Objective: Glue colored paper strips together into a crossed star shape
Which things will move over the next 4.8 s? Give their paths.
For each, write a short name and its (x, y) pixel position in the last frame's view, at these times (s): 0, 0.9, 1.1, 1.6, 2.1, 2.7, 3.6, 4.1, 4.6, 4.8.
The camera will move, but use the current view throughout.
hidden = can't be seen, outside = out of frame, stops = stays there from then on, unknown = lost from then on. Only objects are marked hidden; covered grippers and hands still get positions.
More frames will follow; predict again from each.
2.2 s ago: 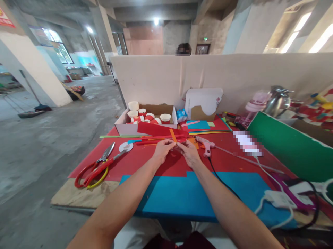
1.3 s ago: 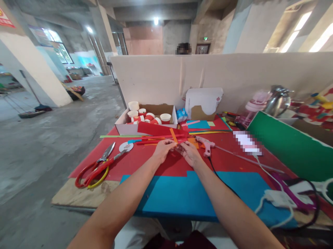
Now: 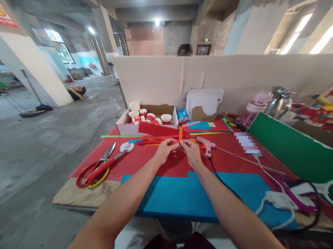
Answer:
orange paper strip piece: (181, 136) (181, 138) (181, 139) (183, 138) (182, 141) (184, 141) (183, 144) (174, 146) (174, 141) (173, 141)

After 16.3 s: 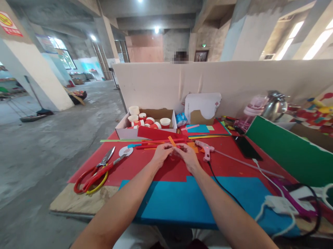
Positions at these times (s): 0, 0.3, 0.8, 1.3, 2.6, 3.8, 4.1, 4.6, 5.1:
orange paper strip piece: (173, 142) (174, 143) (175, 142) (175, 143) (178, 142) (179, 143) (179, 142) (182, 143) (181, 145)

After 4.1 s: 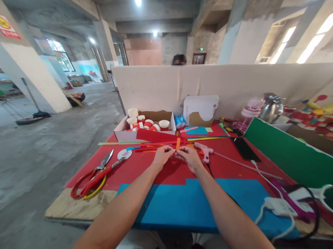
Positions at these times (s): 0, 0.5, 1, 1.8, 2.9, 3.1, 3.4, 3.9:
orange paper strip piece: (178, 145) (180, 146) (180, 148) (178, 149) (169, 148) stops

